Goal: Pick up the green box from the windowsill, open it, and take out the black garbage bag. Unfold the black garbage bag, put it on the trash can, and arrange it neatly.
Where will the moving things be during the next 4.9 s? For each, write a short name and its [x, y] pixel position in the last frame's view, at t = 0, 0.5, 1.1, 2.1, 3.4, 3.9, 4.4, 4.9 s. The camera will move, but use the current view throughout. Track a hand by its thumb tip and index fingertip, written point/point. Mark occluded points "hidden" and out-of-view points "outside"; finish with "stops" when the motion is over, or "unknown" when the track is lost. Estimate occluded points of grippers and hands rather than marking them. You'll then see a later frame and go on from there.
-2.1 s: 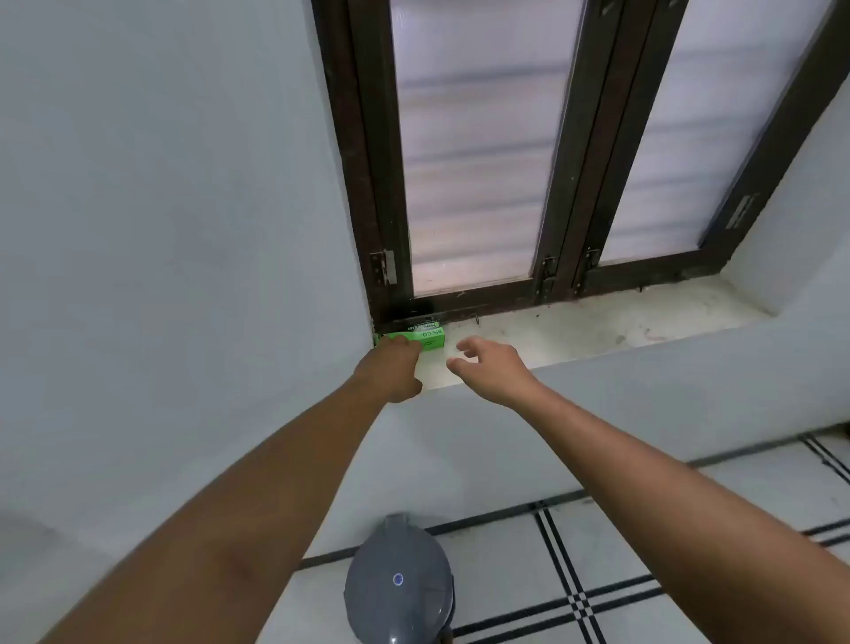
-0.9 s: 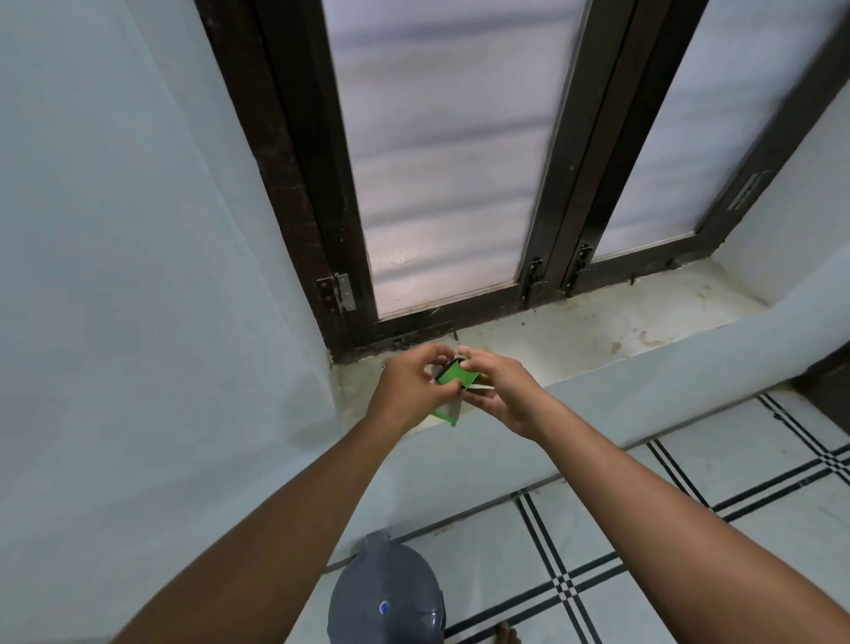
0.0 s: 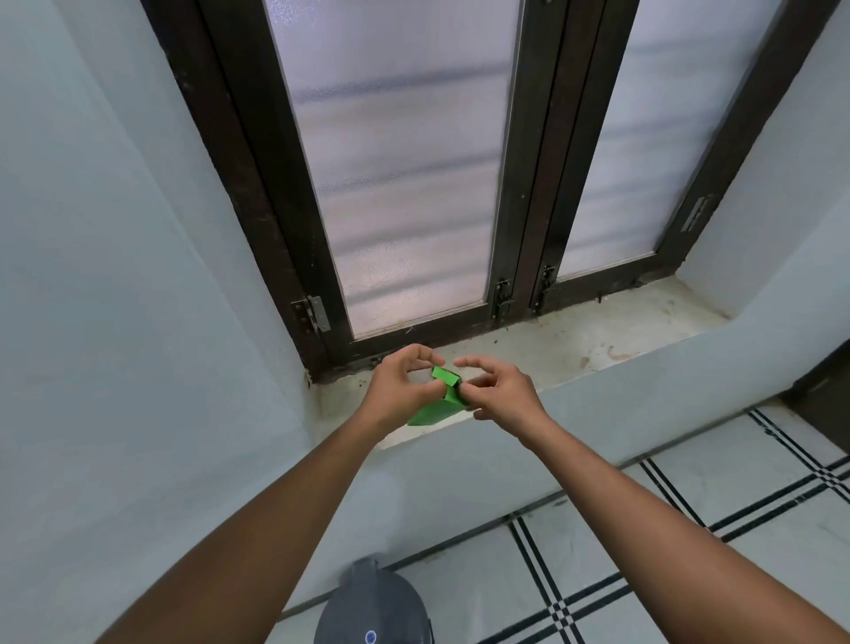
green cardboard box: [441, 398] [454, 399] [449, 395] [435, 368] [372, 380] stops
roll of black garbage bags: hidden [458, 373] [450, 374] [457, 364] [434, 376] [409, 403] [409, 421] [397, 403]
left hand: [445, 383]/[443, 365] [450, 372]/[450, 364] [449, 393]/[445, 368] [427, 394]/[446, 342] [439, 366]/[443, 372] [431, 385]/[430, 383] [441, 414]/[427, 406] [405, 388]/[418, 387]
right hand: [461, 386]/[452, 366] [469, 366]/[467, 370] [465, 367]/[462, 373] [470, 375]/[458, 369] [444, 379]/[445, 383] [478, 374]/[476, 378] [490, 387]/[479, 378] [435, 392]/[454, 405]

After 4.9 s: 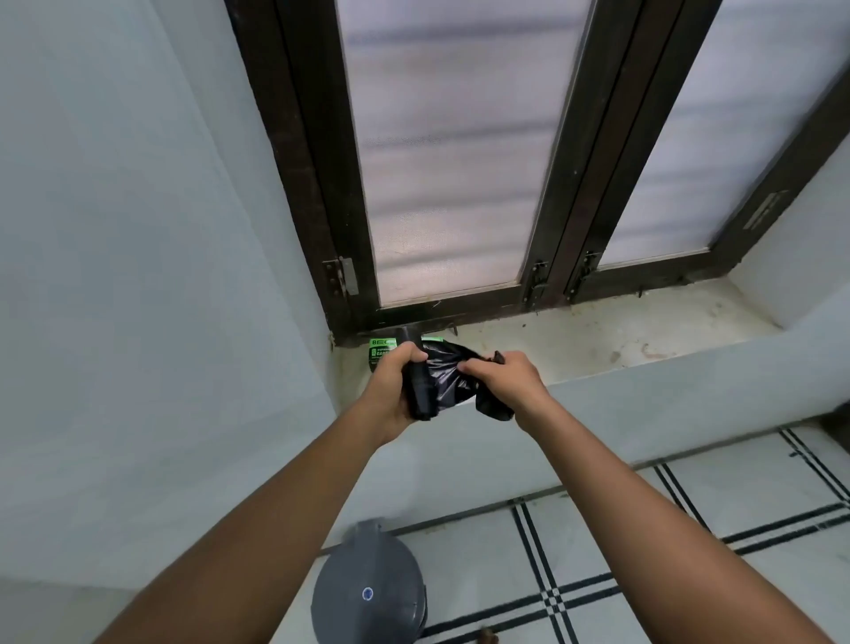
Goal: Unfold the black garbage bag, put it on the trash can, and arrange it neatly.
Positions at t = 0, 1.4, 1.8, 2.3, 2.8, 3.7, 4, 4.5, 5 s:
roll of black garbage bags: [417, 373] [427, 358] [432, 358] [442, 355] [430, 356] [428, 346] [431, 346] [443, 349] [459, 337]
black garbage bag: [467, 378] [458, 350] [495, 336] [505, 334] [489, 335] [497, 314] [495, 313] [514, 308] [541, 283]
left hand: [427, 360]/[441, 360] [445, 352]/[446, 350] [454, 342]/[455, 348] [465, 355]/[462, 349] [447, 342]/[440, 340] [443, 332]/[417, 319] [443, 333]/[419, 321] [434, 328]/[429, 324] [449, 313]/[443, 318]
right hand: [457, 367]/[475, 383] [459, 344]/[471, 358] [467, 350]/[472, 343] [470, 347]/[475, 355] [489, 335]/[483, 343] [502, 343]/[495, 330] [511, 357]/[487, 343] [517, 356]/[488, 350] [468, 330]/[455, 334]

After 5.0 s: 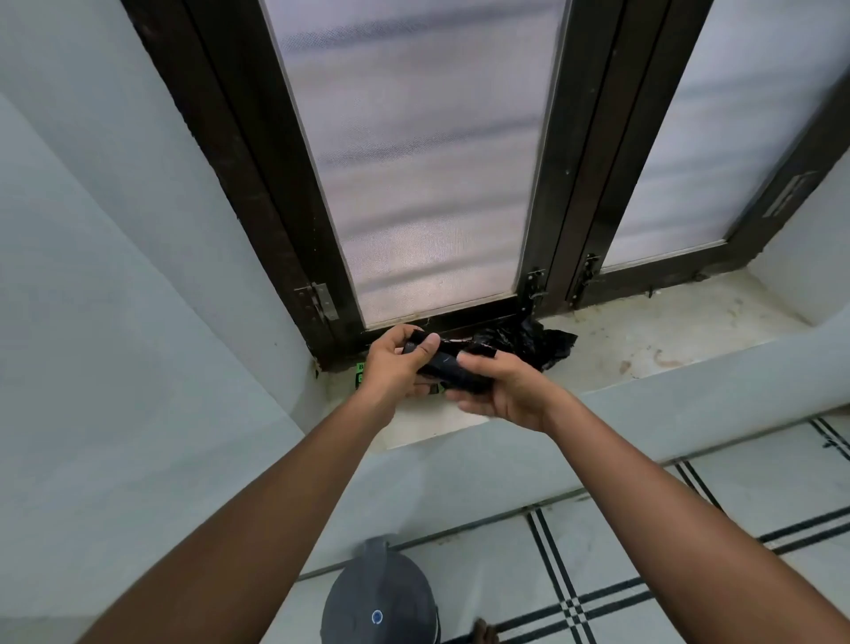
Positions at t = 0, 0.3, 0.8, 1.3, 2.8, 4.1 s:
green cardboard box: [364, 374] [364, 374] [428, 375] [384, 377] [382, 390] [384, 390]
roll of black garbage bags: [448, 364] [452, 357] [477, 351] [431, 325] [384, 357] hidden
left hand: [436, 338]/[430, 343] [415, 315]/[424, 331] [426, 381]/[430, 350] [371, 335]/[380, 348] [397, 380]/[379, 335] [391, 386]/[369, 350]
right hand: [456, 357]/[444, 359] [471, 361]/[464, 350] [487, 349]/[489, 342] [448, 311]/[439, 309] [378, 348]/[374, 344] [370, 356]/[380, 352]

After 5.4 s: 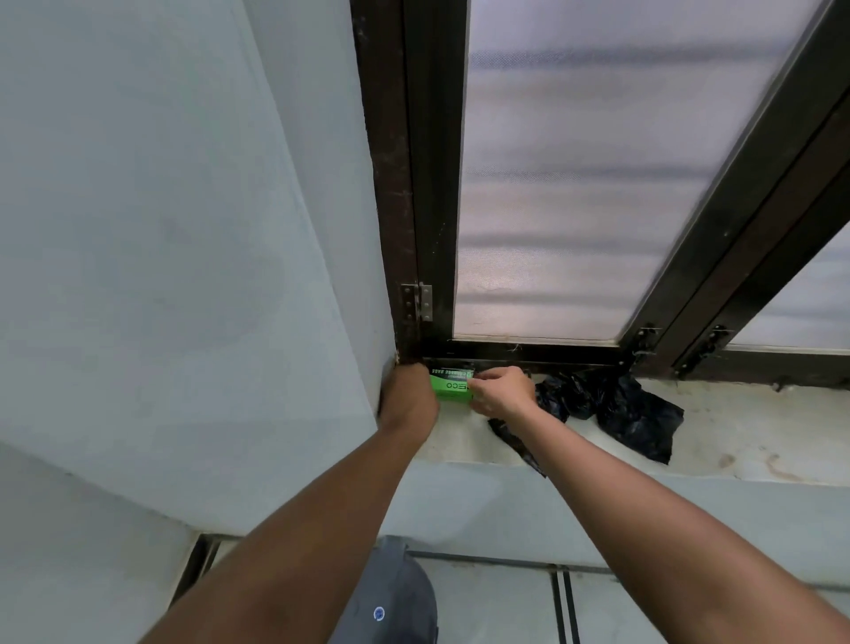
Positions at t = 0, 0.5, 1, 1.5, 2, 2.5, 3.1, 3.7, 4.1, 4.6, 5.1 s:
green cardboard box: [449, 384] [426, 399] stops
black garbage bag: [595, 405] [593, 412] [492, 432] [410, 516] outside outside outside outside outside outside outside
left hand: [417, 393]/[423, 384] [485, 432]/[493, 381] [500, 381]/[470, 372] [435, 494]/[422, 502] outside outside outside outside outside outside outside
right hand: [469, 386]/[471, 385] [499, 430]/[495, 427] [492, 462]/[479, 452] [417, 554]/[419, 543] outside outside outside outside outside outside outside

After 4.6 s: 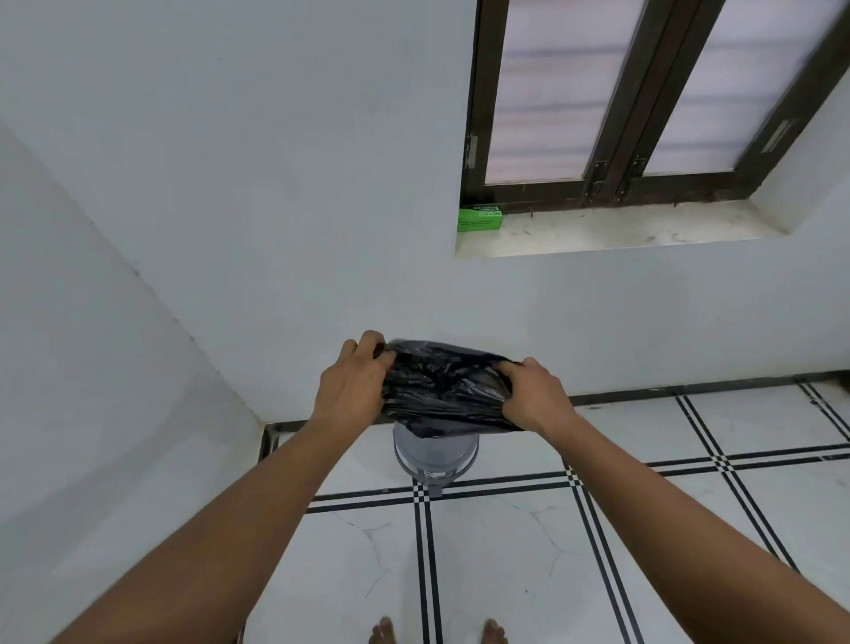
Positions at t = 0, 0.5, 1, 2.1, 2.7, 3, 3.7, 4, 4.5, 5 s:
black garbage bag: [446, 388] [442, 369] [441, 394] [431, 435] [406, 406] [408, 407] [425, 405] [433, 418] [434, 436] [438, 423]
left hand: [372, 389]/[388, 357] [382, 398]/[367, 368] [375, 413]/[365, 376] [372, 448]/[355, 415] [354, 427]/[344, 399] [351, 428]/[350, 410] [395, 427]/[386, 407] [412, 440]/[407, 419] [423, 445]/[420, 443] [409, 428]/[415, 402]
right hand: [510, 402]/[499, 374] [515, 382]/[521, 347] [516, 407]/[519, 360] [506, 414]/[501, 414] [458, 419]/[466, 425] [466, 413]/[462, 401] [467, 403]/[466, 406] [462, 430]/[461, 419] [437, 447]/[445, 445] [469, 423]/[464, 414]

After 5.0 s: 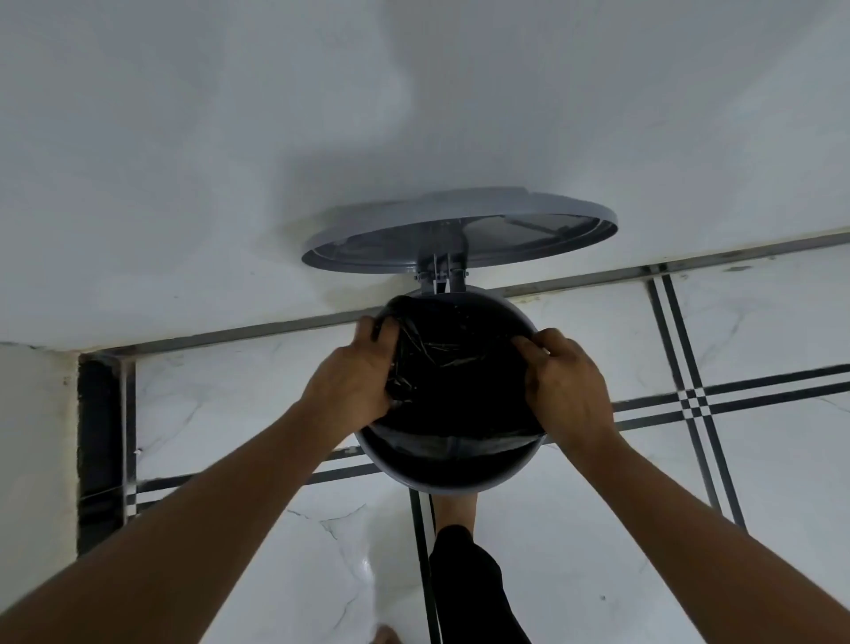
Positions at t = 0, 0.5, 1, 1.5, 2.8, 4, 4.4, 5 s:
black garbage bag: [456, 374] [446, 354] [452, 357] [452, 364] [455, 385] stops
left hand: [382, 392]/[391, 319] [347, 359]/[390, 309] [342, 390]/[350, 357] [339, 427]/[347, 417] [423, 495]/[412, 494] [357, 451]/[373, 427] [367, 442]/[364, 416] [360, 402]/[366, 406]
right hand: [535, 371]/[521, 345] [546, 330]/[520, 332] [554, 373]/[543, 372] [565, 380]/[560, 372] [554, 450]/[540, 425] [561, 417]/[551, 406] [562, 395]/[560, 402] [559, 378]/[542, 400]

